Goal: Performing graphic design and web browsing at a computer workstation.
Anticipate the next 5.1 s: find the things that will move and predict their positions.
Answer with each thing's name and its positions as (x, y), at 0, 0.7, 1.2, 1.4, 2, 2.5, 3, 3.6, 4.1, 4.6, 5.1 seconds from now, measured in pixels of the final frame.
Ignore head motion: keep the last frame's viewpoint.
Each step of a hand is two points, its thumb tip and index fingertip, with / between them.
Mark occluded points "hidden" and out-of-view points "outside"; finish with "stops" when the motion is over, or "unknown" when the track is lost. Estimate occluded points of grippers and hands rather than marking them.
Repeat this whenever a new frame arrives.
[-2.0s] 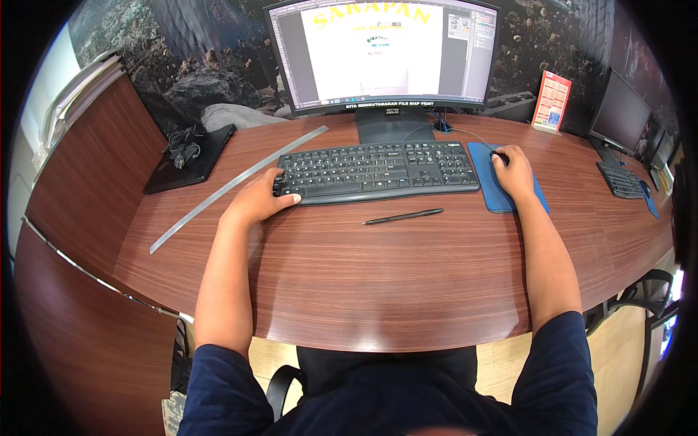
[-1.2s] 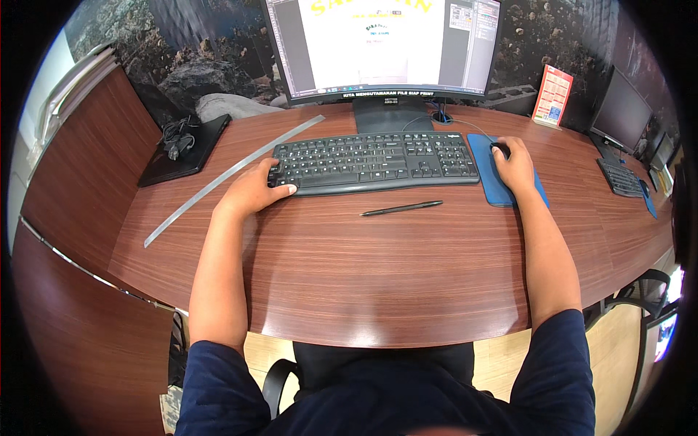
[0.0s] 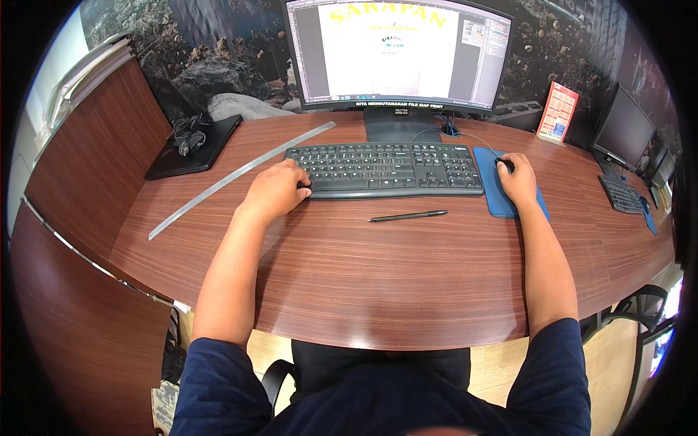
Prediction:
left hand: (306, 192)/(304, 184) (308, 193)/(303, 185) (331, 188)/(330, 168) (336, 186)/(340, 159) (286, 177)/(276, 164) (287, 181)/(296, 166) (294, 166)/(303, 154) (293, 165)/(313, 138) (290, 164)/(305, 134) (292, 164)/(295, 138) (313, 192)/(287, 153)
right hand: (501, 164)/(504, 159) (501, 165)/(502, 161) (501, 164)/(505, 157) (501, 164)/(506, 157) (502, 166)/(506, 158) (505, 162)/(512, 149) (372, 170)/(367, 171) (367, 176)/(356, 174) (356, 171)/(340, 154) (415, 166)/(404, 159) (382, 181)/(377, 168)

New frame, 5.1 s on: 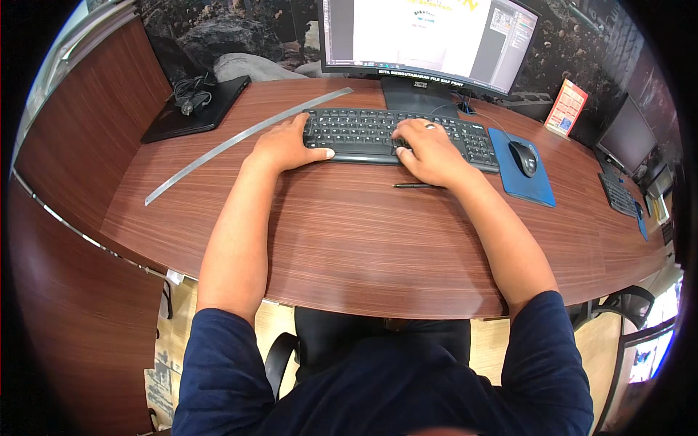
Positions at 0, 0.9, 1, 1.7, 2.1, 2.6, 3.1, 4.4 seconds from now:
right hand: (403, 150)/(399, 137) (497, 177)/(499, 161) (495, 175)/(497, 160) (513, 152)/(517, 143) stops

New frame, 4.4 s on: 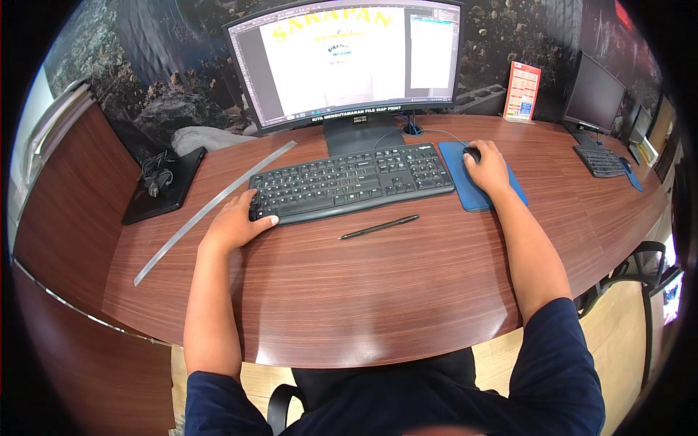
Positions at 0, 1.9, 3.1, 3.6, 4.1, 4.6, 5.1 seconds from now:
right hand: (467, 156)/(472, 144) (468, 156)/(471, 144) (324, 208)/(328, 165) (395, 175)/(406, 152) (459, 154)/(464, 148) (469, 154)/(473, 144) (467, 156)/(470, 145)

